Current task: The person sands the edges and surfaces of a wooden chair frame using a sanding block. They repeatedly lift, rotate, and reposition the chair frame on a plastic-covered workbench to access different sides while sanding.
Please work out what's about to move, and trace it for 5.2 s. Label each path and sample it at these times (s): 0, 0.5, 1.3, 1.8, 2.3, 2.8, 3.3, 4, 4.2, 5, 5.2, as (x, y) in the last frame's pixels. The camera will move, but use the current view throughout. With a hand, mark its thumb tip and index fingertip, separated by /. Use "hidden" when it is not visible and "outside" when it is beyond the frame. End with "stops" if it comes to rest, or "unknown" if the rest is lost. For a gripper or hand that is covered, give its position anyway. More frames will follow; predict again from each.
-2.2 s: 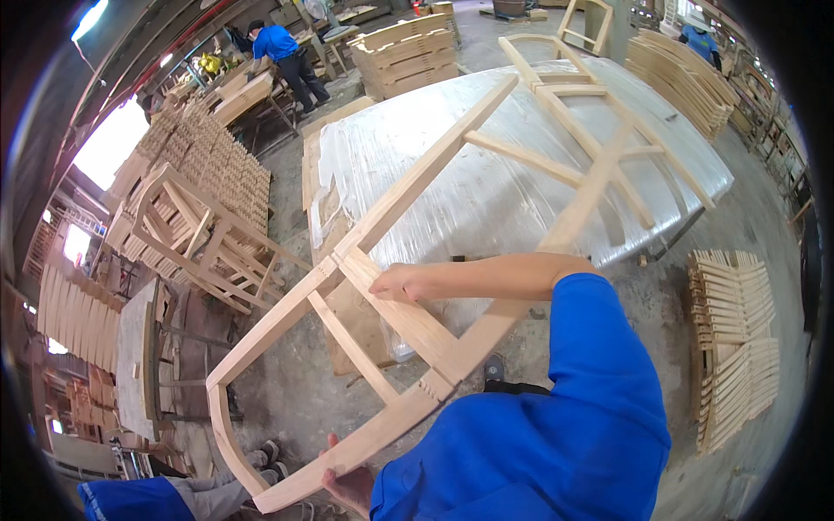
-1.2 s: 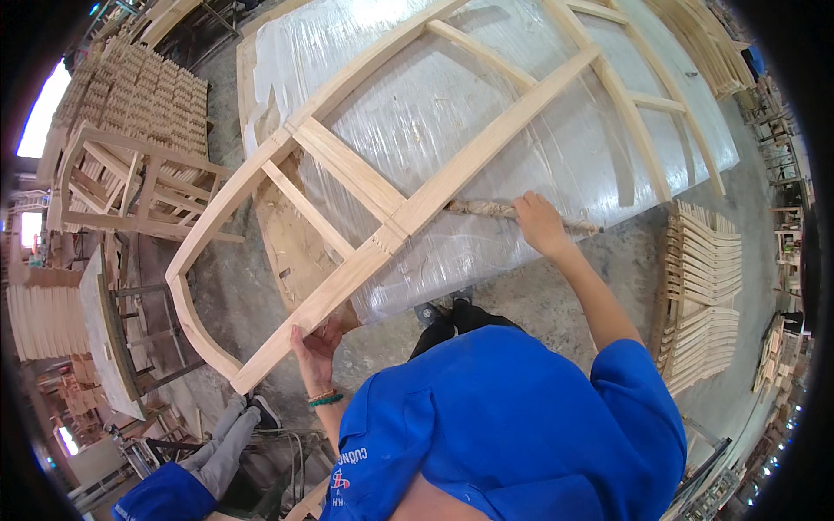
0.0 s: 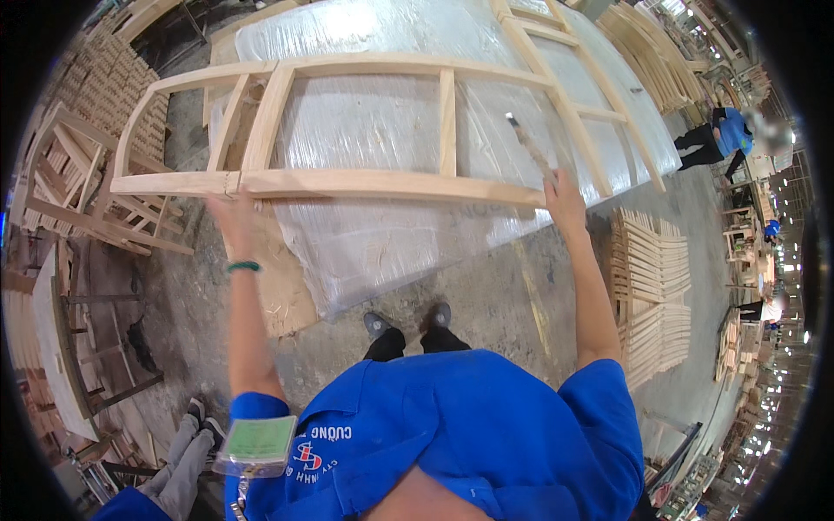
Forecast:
wooden chair back frame: (267, 120) (296, 110) (371, 92) (375, 97) (352, 89) (351, 91) (349, 92) (346, 92) stops
cloth-wrapped sanding stick: (545, 169) (511, 282) (553, 298) (540, 274) (497, 240) (459, 206) (465, 196) (469, 200) (467, 197) (446, 200) (448, 200)
left hand: (250, 183)/(212, 186) (385, 216)/(326, 226) (470, 254)/(434, 238) (424, 336)/(389, 311) (411, 206)/(375, 180) unknown
right hand: (548, 187)/(557, 180) (514, 299)/(516, 286) (549, 298)/(536, 279) (538, 276)/(518, 266) (484, 224)/(470, 213) (442, 183)/(431, 170) (443, 173)/(433, 160) (444, 176)/(434, 162) (444, 172)/(432, 161) (426, 166)/(420, 152) (430, 166)/(424, 152)

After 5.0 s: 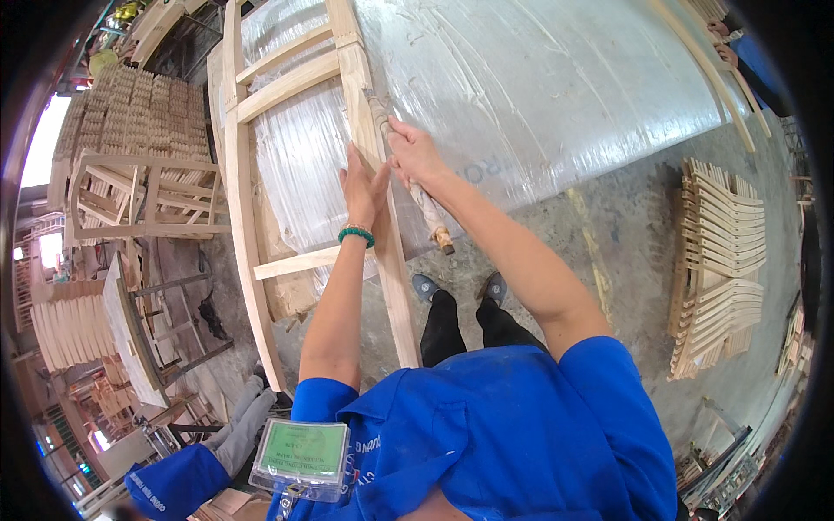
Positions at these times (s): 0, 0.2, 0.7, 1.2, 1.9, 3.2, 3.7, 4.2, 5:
wooden chair back frame: (288, 85) (284, 85) (284, 86) (282, 90) (279, 86) (284, 84) (267, 105) (284, 96) (266, 144)
cloth-wrapped sanding stick: (408, 172) (411, 172) (422, 164) (409, 164) (450, 182) (418, 159) (433, 140) (543, 287) (500, 365)
left hand: (387, 160)/(348, 139) (386, 161)/(347, 141) (387, 162)/(347, 141) (382, 165)/(343, 145) (356, 131)/(322, 129) (369, 156)/(353, 147) (361, 171)/(334, 159) (423, 343)/(417, 337) (432, 307)/(449, 310)
right hand: (388, 134)/(388, 116) (394, 132)/(393, 115) (396, 129)/(395, 112) (383, 127)/(382, 114) (436, 151)/(433, 134) (390, 126)/(393, 109) (417, 111)/(421, 93) (533, 262)/(520, 237) (497, 359)/(488, 329)

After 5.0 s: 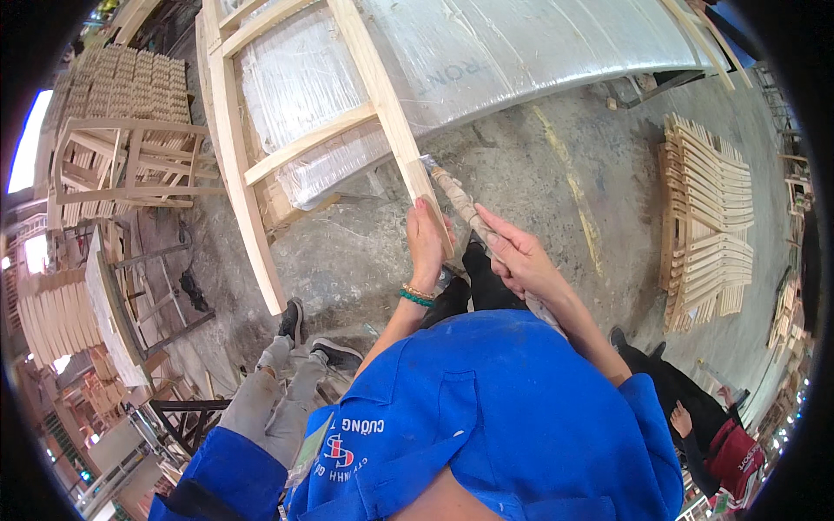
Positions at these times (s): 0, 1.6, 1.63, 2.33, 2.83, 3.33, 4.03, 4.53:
wooden chair back frame: (267, 22) (275, 29) (264, 28) (263, 12) (246, 11) (240, 17) stops
cloth-wrapped sanding stick: (498, 250) (492, 227) (493, 229) (478, 217) (445, 121) (388, 102) stops
left hand: (418, 199)/(436, 209) (422, 198)/(438, 208) (420, 196)/(436, 207) (424, 200)/(439, 209) (448, 139)/(454, 146) (438, 127)/(438, 119) (445, 136)/(445, 126) (446, 134)/(447, 123)
right hand: (493, 238)/(481, 210) (483, 206)/(476, 181) (485, 207)/(478, 181) (469, 193)/(461, 179) (437, 94)/(434, 74) (364, 72)/(380, 54) stops

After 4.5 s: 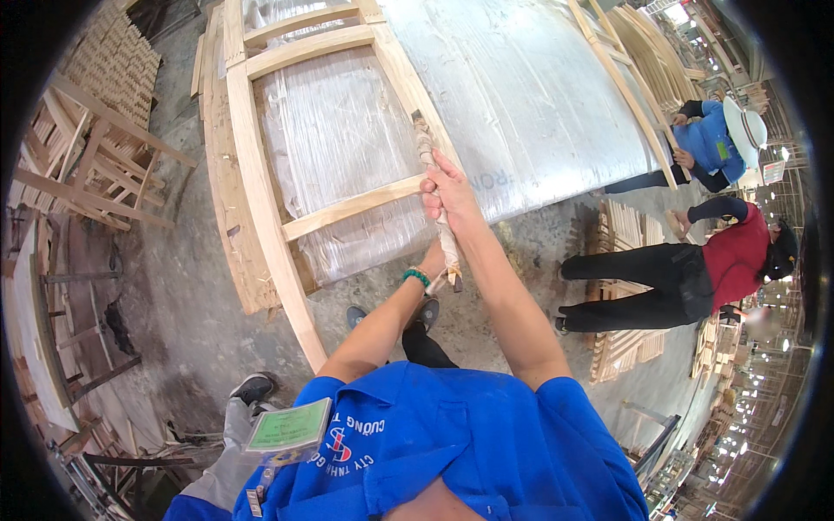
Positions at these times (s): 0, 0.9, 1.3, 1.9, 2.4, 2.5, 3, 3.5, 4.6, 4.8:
wooden chair back frame: (310, 48) (308, 49) (314, 46) (312, 47) (305, 48) (304, 48) (308, 48) (309, 48) (327, 52) (323, 51)
cloth-wrapped sanding stick: (438, 201) (428, 189) (422, 172) (437, 195) (431, 184) (429, 186) (430, 192) (400, 216) (565, 268) (528, 257)
left hand: (471, 236)/(467, 224) (468, 243)/(464, 229) (466, 244)/(461, 229) (461, 242)/(460, 226) (457, 251)/(457, 237) (455, 248)/(455, 235) (462, 242)/(461, 225) (472, 237)/(469, 228) (310, 323)/(317, 323) (350, 313)/(353, 319)
right hand: (426, 168)/(432, 150) (420, 154)/(428, 140) (408, 145)/(413, 126) (428, 158)/(434, 143) (422, 149)/(426, 135) (415, 148)/(420, 132) (420, 159)/(424, 142) (387, 192)/(382, 171) (569, 236)/(559, 214) (530, 228)/(516, 202)

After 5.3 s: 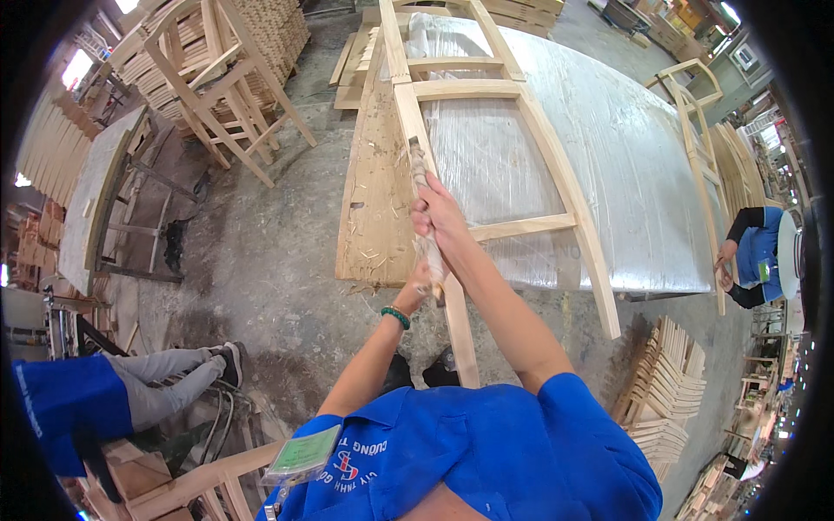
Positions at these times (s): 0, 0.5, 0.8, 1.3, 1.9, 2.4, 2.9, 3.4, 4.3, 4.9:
wooden chair back frame: (467, 89) (478, 96) (474, 94) (474, 94) (467, 92) (475, 94) (469, 93) (481, 95) (467, 97) (520, 240)
cloth-wrapped sanding stick: (427, 219) (422, 194) (418, 190) (420, 188) (396, 201) (423, 205) (417, 197) (443, 196) (500, 236) (472, 400)
left hand: (452, 263)/(455, 262) (466, 267)/(466, 265) (468, 272)/(467, 267) (468, 269)/(464, 264) (470, 277)/(467, 266) (471, 277)/(469, 260) (467, 274)/(463, 261) (469, 267)/(466, 268) (471, 261)/(468, 265) (484, 351)/(491, 345)
right hand: (430, 192)/(440, 174) (412, 166)/(430, 152) (411, 162)/(430, 149) (412, 158)/(426, 147) (387, 167)/(398, 150) (415, 171)/(434, 163) (410, 165)/(429, 154) (426, 163)/(437, 147) (498, 199)/(501, 181) (470, 382)/(477, 353)

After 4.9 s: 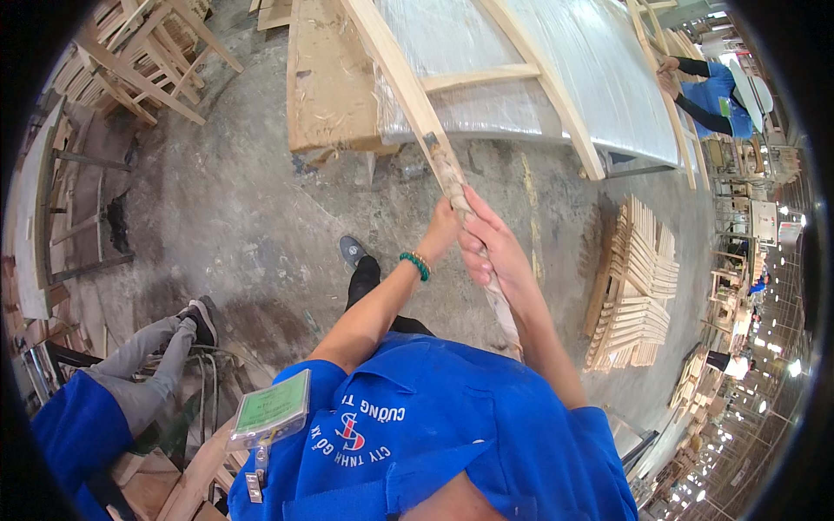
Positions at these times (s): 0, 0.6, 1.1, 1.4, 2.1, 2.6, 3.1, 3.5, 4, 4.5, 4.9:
wooden chair back frame: (480, 76) (484, 81) (486, 84) (483, 81) (485, 82) (483, 77) outside outside outside outside (471, 5)
cloth-wrapped sanding stick: (477, 245) (455, 243) (446, 242) (455, 238) (469, 249) (431, 222) (556, 276) (589, 292) (520, 185) (496, 133) (488, 126)
left hand: (466, 199)/(470, 195) (459, 207)/(466, 195) (460, 219)/(467, 203) (465, 209)/(470, 195) (467, 205)/(474, 199) (458, 203)/(466, 202) (458, 196)/(460, 203) (267, 196)/(264, 199) (238, 166)/(215, 177) (242, 156)/(216, 171) (243, 161)/(217, 176)
right hand: (471, 219)/(465, 191) (444, 202)/(449, 176) (428, 205)/(429, 177) (445, 197)/(448, 174) (452, 214)/(452, 186) (409, 198)/(405, 167) (558, 276)/(561, 243) (593, 280)/(585, 256) (530, 186)/(508, 176) (501, 131)/(478, 125) (501, 126)/(476, 124)

